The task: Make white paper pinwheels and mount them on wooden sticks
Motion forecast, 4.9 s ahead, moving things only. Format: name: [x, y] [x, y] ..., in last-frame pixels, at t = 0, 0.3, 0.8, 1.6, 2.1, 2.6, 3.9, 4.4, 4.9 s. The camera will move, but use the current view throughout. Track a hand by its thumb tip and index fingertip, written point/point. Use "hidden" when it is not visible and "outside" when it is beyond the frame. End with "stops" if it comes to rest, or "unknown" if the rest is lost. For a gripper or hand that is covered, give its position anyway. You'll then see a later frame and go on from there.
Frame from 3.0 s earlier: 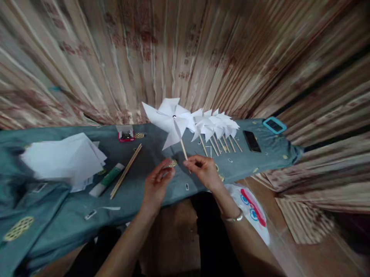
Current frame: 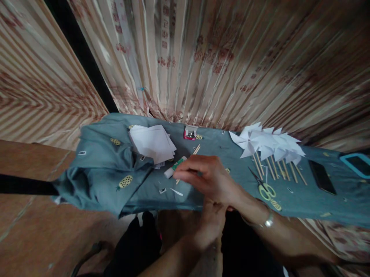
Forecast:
white square paper sheet: [153, 142] [153, 142] [152, 144] [206, 146] [223, 174] [227, 175] [218, 173] stops
left hand: [219, 197]/[215, 212] [246, 205]/[247, 215] [245, 210]/[250, 211] [236, 196]/[239, 196] [224, 196]/[231, 189] [230, 194]/[236, 179] [224, 203]/[223, 185] stops
right hand: [175, 176]/[174, 180] [170, 160]/[170, 157] [169, 158]/[169, 160] [225, 153]/[224, 154] [231, 201]/[230, 204] [238, 187]/[233, 183] [230, 175]/[228, 167] [230, 177]/[227, 169] [227, 183]/[228, 172]

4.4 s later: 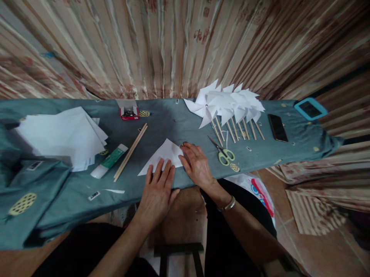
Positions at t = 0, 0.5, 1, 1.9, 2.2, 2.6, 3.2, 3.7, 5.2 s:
white square paper sheet: [166, 155] [167, 157] [168, 157] [170, 160] [171, 162] [175, 166] [182, 164] [182, 177] [176, 177]
green-handled scissors: [222, 152] [222, 152] [222, 152] [222, 152] [222, 152] [222, 152] [222, 152] [222, 152] [214, 185]
left hand: [177, 187]/[174, 168] [177, 187]/[175, 167] [170, 189]/[168, 169] [154, 196]/[151, 177] [164, 196]/[165, 176] [171, 194]/[170, 177] [173, 176]/[172, 167] [184, 169]/[180, 165] [184, 170]/[180, 169]
right hand: [181, 157]/[179, 148] [178, 165]/[180, 151] [191, 160]/[194, 146] [190, 164]/[190, 152] [193, 166]/[192, 154] [191, 178]/[190, 162] [195, 187]/[193, 172] [231, 160]/[226, 156] [225, 203]/[209, 182]

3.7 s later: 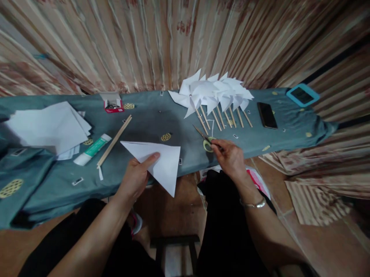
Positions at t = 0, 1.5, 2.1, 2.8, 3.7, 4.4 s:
white square paper sheet: [160, 162] [154, 162] [156, 164] [158, 167] [167, 171] [172, 171]
green-handled scissors: [208, 141] [196, 171] [195, 172] [192, 171] [193, 170] [197, 169]
left hand: [160, 154]/[157, 151] [161, 154]/[159, 155] [163, 158]/[162, 159] [166, 160]/[164, 162] [174, 162]/[173, 164] [179, 163]/[179, 163]
right hand: [212, 145]/[209, 143] [199, 183]/[188, 166] [199, 184]/[187, 171] [194, 184]/[185, 170] [194, 181]/[185, 166] [199, 179]/[188, 166]

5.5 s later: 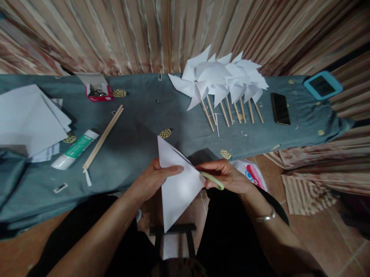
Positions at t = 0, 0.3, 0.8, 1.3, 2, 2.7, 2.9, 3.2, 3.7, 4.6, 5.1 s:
white square paper sheet: [176, 182] [182, 190] [182, 188] [184, 190] [184, 188] [186, 190] [186, 190] [188, 191] [185, 190] [148, 157] [140, 160]
green-handled scissors: [200, 172] [202, 173] [199, 172] [198, 169] [198, 167] [196, 161] [195, 159] [195, 158] [197, 149] [203, 131] [198, 130]
long thin white paper sliver: hidden [200, 162] [200, 162] [200, 162] [200, 162] [200, 162] [200, 162] [200, 162] [200, 162] [200, 162] [176, 137]
left hand: [185, 170]/[184, 169] [190, 177]/[189, 176] [189, 175]/[189, 175] [193, 177]/[192, 176] [193, 175]/[192, 174] [197, 173]/[195, 173] [197, 171]/[195, 172] [199, 173]/[198, 172] [196, 173]/[194, 174] [144, 147]/[140, 143] [134, 148]/[133, 147]
right hand: [206, 188]/[192, 172] [209, 188]/[193, 178] [203, 187]/[189, 176] [202, 186]/[190, 175] [200, 183]/[190, 175] [198, 175]/[188, 165] [196, 172]/[187, 166] [195, 171]/[186, 163] [193, 157]/[193, 151] [207, 137]/[205, 136] [179, 143]/[179, 139]

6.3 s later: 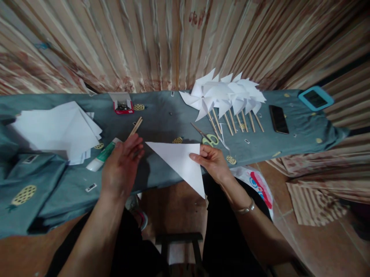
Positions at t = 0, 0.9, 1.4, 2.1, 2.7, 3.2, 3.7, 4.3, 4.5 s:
white square paper sheet: [183, 160] [173, 149] [164, 153] [167, 161] [175, 160] [177, 160] stops
left hand: [124, 140]/[139, 139] [179, 166]/[159, 139] [158, 160]/[136, 138] [145, 169]/[158, 153] [164, 179]/[172, 174] [166, 172]/[168, 159] [179, 184]/[184, 166] [182, 184]/[184, 164] [183, 184]/[183, 164]
right hand: [189, 156]/[191, 155] [184, 149]/[186, 137] [177, 164]/[169, 156] [178, 174]/[170, 169] [189, 170]/[184, 170] [192, 163]/[190, 157] [191, 159]/[191, 154] stops

